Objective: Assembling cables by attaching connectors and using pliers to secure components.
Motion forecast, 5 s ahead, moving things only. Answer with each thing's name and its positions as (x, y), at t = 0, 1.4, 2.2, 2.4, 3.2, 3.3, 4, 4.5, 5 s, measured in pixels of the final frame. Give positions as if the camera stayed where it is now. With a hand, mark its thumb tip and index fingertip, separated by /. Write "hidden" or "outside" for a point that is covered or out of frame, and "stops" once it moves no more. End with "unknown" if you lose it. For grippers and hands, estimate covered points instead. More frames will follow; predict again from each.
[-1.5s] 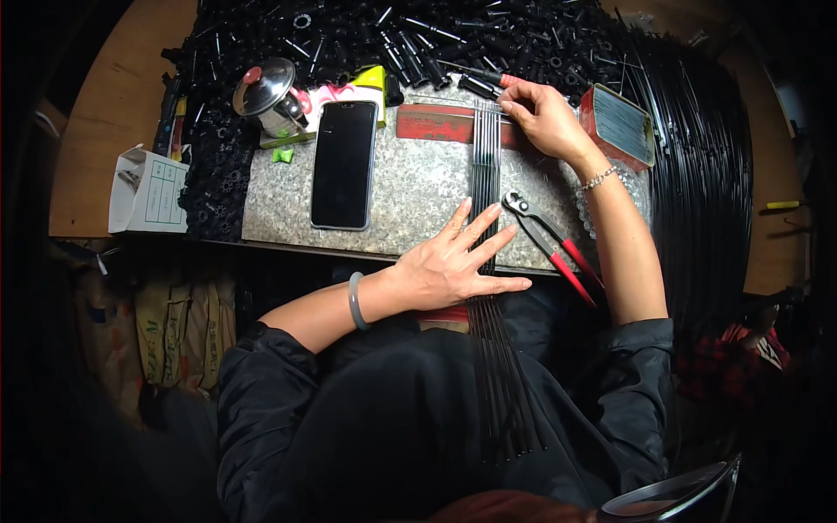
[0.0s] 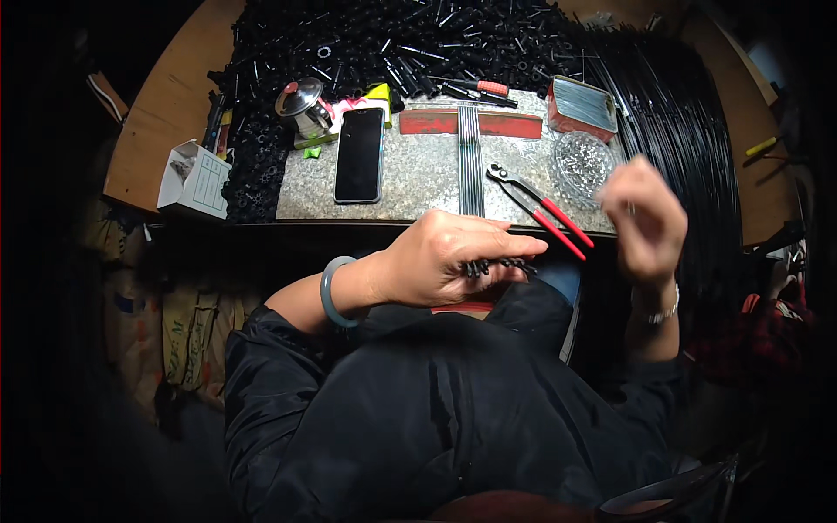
bundle of thin black metal rods: (473, 213) (475, 210) (477, 207) (476, 208) (475, 207) (474, 207) (474, 208) (472, 215) (600, 297)
thin silver wire: hidden (536, 275) (556, 269) (560, 264) (539, 262) (532, 263) (508, 266) (531, 250) hidden
left hand: (493, 267)/(536, 245) (502, 276)/(515, 245) (514, 270)/(523, 243) (514, 270)/(522, 243) (512, 270)/(520, 244) (511, 272)/(520, 244) (512, 270)/(509, 245) (469, 259)/(506, 199) (515, 276)/(527, 207)
right hand: (603, 195)/(601, 190) (559, 279)/(560, 274) (573, 277)/(581, 269) (578, 273)/(586, 265) (555, 276)/(560, 252) (551, 273)/(554, 253) (526, 281)/(523, 257) (492, 287)/(522, 204) (668, 309)/(637, 312)

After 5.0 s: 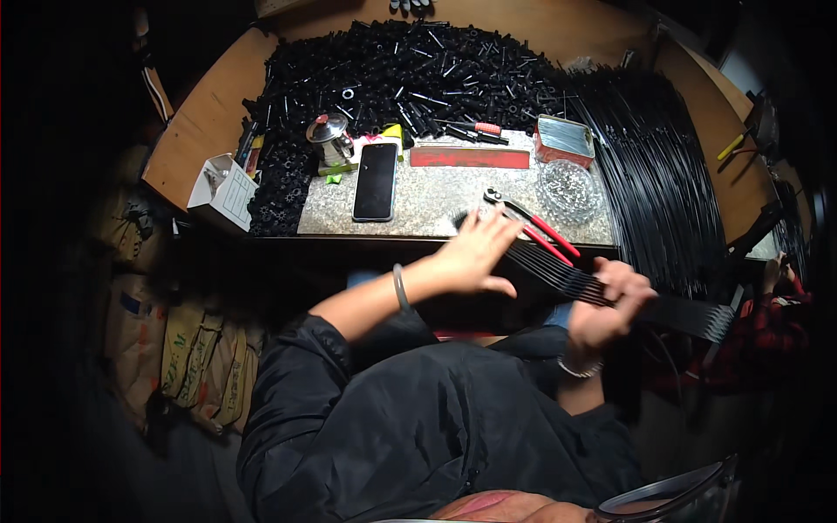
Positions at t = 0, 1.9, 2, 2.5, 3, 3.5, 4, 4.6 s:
bundle of thin black metal rods: (586, 286) (478, 347) (479, 343) (488, 329) (491, 328) (479, 346) (467, 368) (466, 383)
thin silver wire: hidden (485, 251) (495, 249) (506, 245) (512, 250) (500, 251) (488, 263) (484, 271)
long black plastic connector: hidden hidden hidden hidden hidden (464, 196) (464, 186) (426, 250)
short black plastic connector: hidden hidden hidden hidden hidden (466, 203) (462, 193) (439, 253)
left hand: (511, 286)/(518, 224) (435, 132)/(428, 124) (429, 118)/(417, 116) (452, 102)/(446, 81) (514, 124)/(505, 120) (462, 208)/(456, 191) (465, 197)/(451, 188) (446, 260)/(455, 262)
right hand: (649, 288)/(621, 296) (496, 271)/(479, 287) (498, 266)/(481, 282) (506, 256)/(489, 274) (511, 258)/(494, 274) (503, 270)/(486, 284) (493, 295)/(481, 297) (473, 294)/(467, 296)

